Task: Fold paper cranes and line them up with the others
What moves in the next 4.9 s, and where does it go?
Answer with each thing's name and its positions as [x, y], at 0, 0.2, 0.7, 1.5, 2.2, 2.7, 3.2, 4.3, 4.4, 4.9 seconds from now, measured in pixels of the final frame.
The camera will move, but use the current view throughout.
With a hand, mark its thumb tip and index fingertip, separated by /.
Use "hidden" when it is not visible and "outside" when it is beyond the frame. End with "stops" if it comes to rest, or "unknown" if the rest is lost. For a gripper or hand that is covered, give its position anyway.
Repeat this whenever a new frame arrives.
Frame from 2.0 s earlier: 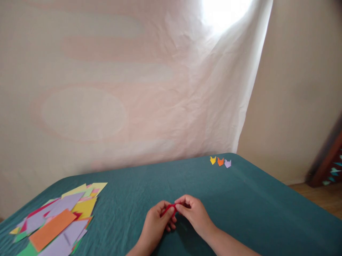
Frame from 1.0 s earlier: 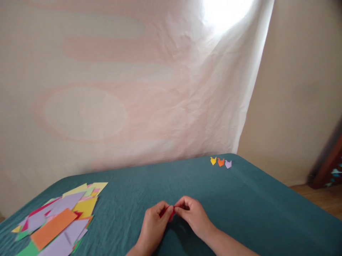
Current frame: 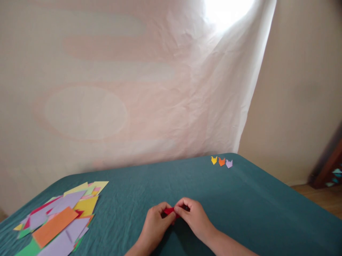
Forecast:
red paper crane: [169, 211] [172, 208] [174, 207] [174, 203] [171, 203] [171, 204] [172, 204] [174, 209] [174, 209] [174, 206]
left hand: [175, 211]/[174, 218] [177, 213]/[176, 212] [173, 205]/[173, 209] [172, 207]/[170, 206] [171, 204]/[172, 207] [172, 205]/[174, 207] [172, 206]/[175, 206] [176, 208]/[178, 214] stops
right hand: [175, 207]/[175, 212] [177, 204]/[178, 210] [176, 206]/[177, 212] [177, 203]/[176, 205] [176, 204]/[175, 208] [176, 206]/[175, 209] [176, 206]/[175, 210] [176, 207]/[178, 206] [176, 207]/[177, 205] [175, 206]/[177, 210]

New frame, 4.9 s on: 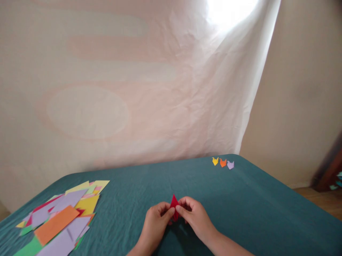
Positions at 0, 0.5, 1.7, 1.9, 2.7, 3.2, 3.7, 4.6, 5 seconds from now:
red paper crane: [175, 207] [173, 206] [177, 218] [177, 218] [174, 217] [173, 222] [173, 217] [175, 219] [175, 220]
left hand: [175, 208]/[176, 215] [175, 206]/[173, 211] [179, 216]/[178, 227] [180, 217]/[179, 227] [174, 208]/[174, 213] [170, 201]/[170, 205] [176, 210]/[174, 217] [177, 213]/[175, 220] [176, 215]/[175, 220]
right hand: [176, 206]/[178, 210] [175, 210]/[177, 217] [177, 209]/[178, 215] [178, 208]/[178, 215] [175, 211]/[177, 218] [174, 220]/[176, 227] [175, 215]/[177, 214] [178, 209]/[179, 213] [178, 209]/[178, 213]

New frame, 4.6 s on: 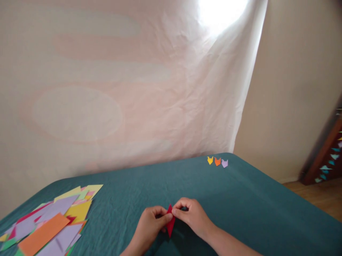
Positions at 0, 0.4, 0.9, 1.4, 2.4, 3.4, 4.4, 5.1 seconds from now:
red paper crane: [170, 221] [170, 223] [169, 220] [169, 220] [169, 221] [169, 215] [169, 211] [167, 217]
left hand: [172, 215]/[170, 222] [171, 217]/[171, 222] [170, 214]/[169, 221] [169, 213]/[169, 219] [169, 214]/[169, 221] [167, 211]/[167, 220] [167, 209]/[167, 219] [170, 211]/[169, 219]

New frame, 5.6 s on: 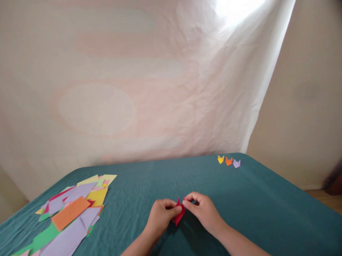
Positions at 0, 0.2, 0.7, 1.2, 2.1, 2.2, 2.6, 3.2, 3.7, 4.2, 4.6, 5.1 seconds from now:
red paper crane: [179, 213] [179, 211] [178, 210] [178, 209] [181, 207] [180, 207] [179, 204] [179, 205] [179, 205] [181, 205] [181, 206] [177, 209]
left hand: [183, 208]/[181, 214] [182, 206]/[180, 212] [182, 205]/[180, 210] [182, 203]/[180, 210] [181, 202]/[179, 212] [181, 201]/[179, 211] [181, 200]/[179, 208] [180, 202]/[178, 209] [180, 202]/[178, 208] [180, 200]/[178, 209] [180, 200]/[177, 204] [180, 199]/[180, 208]

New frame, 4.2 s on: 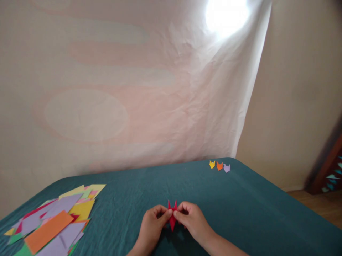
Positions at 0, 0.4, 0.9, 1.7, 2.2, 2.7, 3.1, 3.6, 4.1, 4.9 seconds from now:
red paper crane: [173, 215] [172, 215] [169, 219] [170, 223] stops
left hand: [172, 209]/[170, 219] [171, 209]/[168, 214] [171, 208]/[171, 218] [174, 211]/[175, 221] [176, 215]/[171, 221] stops
right hand: [174, 211]/[179, 218] [173, 212]/[178, 217] [175, 207]/[176, 213] [176, 211]/[173, 212] [178, 216]/[175, 215] [179, 217]/[176, 216] [179, 217]/[177, 217] [178, 216]/[176, 215] stops

